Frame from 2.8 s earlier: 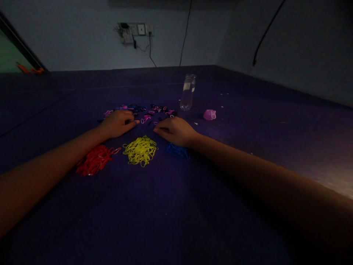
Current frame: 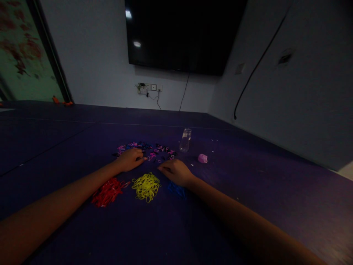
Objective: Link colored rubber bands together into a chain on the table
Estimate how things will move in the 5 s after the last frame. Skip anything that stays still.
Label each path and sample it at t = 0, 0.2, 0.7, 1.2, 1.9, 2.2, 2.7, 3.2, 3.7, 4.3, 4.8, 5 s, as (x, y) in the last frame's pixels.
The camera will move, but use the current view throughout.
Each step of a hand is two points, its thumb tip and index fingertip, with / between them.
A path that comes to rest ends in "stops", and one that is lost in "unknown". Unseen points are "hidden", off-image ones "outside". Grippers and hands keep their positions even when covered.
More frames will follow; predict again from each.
right hand: (159, 169)/(159, 174) (159, 169)/(161, 174) (159, 169)/(160, 174) (159, 169)/(160, 174) (159, 169)/(159, 174) (159, 169)/(160, 174) (161, 168)/(154, 158) (161, 167)/(156, 165) (161, 168)/(160, 171) stops

